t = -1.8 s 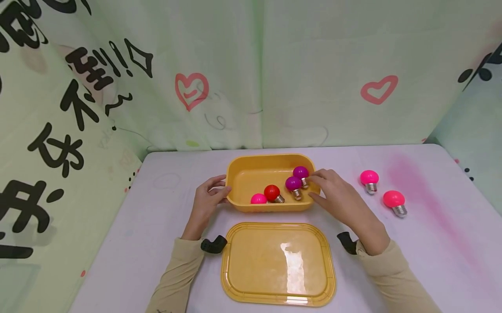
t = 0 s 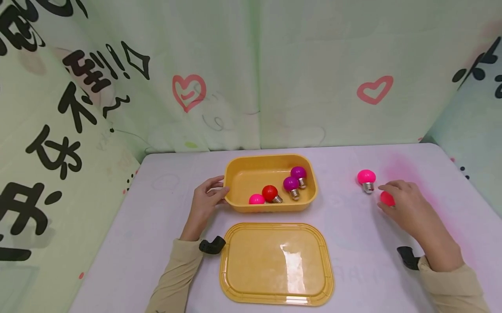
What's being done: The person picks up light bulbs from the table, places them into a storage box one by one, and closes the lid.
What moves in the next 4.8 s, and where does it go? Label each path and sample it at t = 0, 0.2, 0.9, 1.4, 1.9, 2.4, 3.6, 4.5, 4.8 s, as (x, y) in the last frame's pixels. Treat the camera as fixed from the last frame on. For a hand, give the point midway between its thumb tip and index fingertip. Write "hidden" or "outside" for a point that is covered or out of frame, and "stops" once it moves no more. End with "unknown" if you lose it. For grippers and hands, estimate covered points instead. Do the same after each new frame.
coral-pink light bulb: (389, 200) (389, 200) (389, 199) (379, 190) (358, 184) (334, 181) (296, 180) (279, 177) (276, 175)
right hand: (383, 198) (385, 198) (387, 200) (377, 192) (356, 185) (333, 183) (298, 180) (281, 178) (279, 176)

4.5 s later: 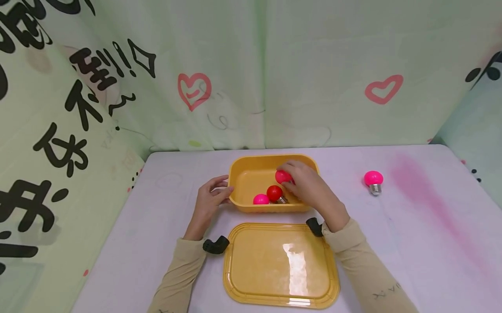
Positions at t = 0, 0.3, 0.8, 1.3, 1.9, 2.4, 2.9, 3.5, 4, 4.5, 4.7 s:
right hand: (286, 178) (284, 176) (280, 176) (279, 176) (280, 177) (287, 176) (300, 176) (318, 178) (330, 177) (345, 177) (350, 176)

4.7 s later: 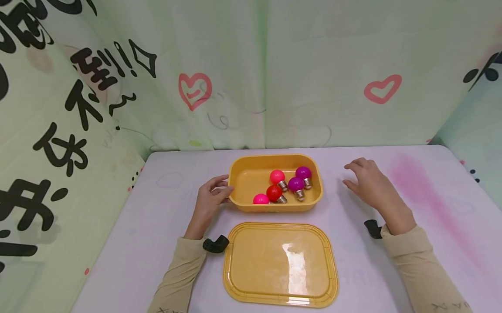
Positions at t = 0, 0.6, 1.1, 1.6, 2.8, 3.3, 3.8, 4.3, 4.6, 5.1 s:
hot pink light bulb: (372, 179) (372, 179) (370, 178) (370, 178) (339, 171) (324, 169) (306, 169) (286, 170) (278, 173) (266, 176)
right hand: (350, 176) (364, 174) (370, 176) (371, 178) (339, 171) (324, 169) (308, 168) (288, 169) (281, 172) (268, 174)

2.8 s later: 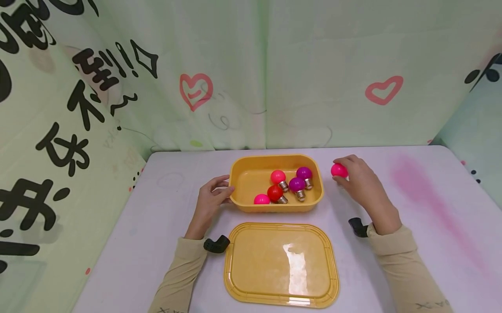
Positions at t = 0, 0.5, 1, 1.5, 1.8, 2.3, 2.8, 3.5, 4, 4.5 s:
hot pink light bulb: (340, 171) (325, 170) (307, 170) (287, 171) (279, 174) (267, 177) (262, 177) (258, 178) (256, 180) (248, 187)
right hand: (340, 171) (325, 169) (308, 169) (289, 169) (281, 172) (269, 174) (265, 174) (261, 177) stops

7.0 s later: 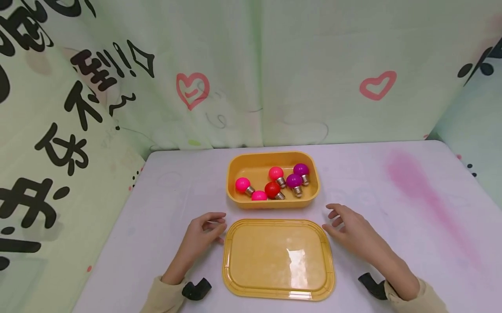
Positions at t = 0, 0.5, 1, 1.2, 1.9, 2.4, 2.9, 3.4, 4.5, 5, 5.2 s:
yellow plastic lid: (278, 259) (278, 259) (278, 259) (279, 259) (278, 257) (278, 253) (277, 242) (273, 227) (275, 192) (279, 182) (280, 180)
left hand: (234, 219) (235, 225) (237, 231) (237, 232) (236, 230) (235, 227) (232, 218) (226, 207) (224, 182) (226, 178) (227, 177)
right hand: (328, 217) (324, 223) (322, 232) (323, 232) (324, 231) (325, 226) (325, 218) (328, 206) (336, 177) (340, 171) (341, 171)

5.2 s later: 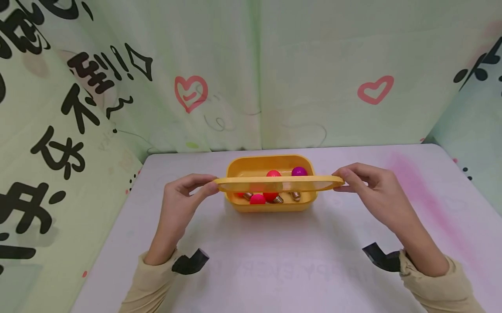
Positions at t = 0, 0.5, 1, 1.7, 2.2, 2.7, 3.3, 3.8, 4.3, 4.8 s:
yellow plastic lid: (278, 183) (277, 186) (277, 181) (274, 181) (271, 185) (270, 184) (268, 179) stops
right hand: (339, 175) (335, 179) (334, 177) (328, 178) (322, 182) (320, 180) (318, 175) stops

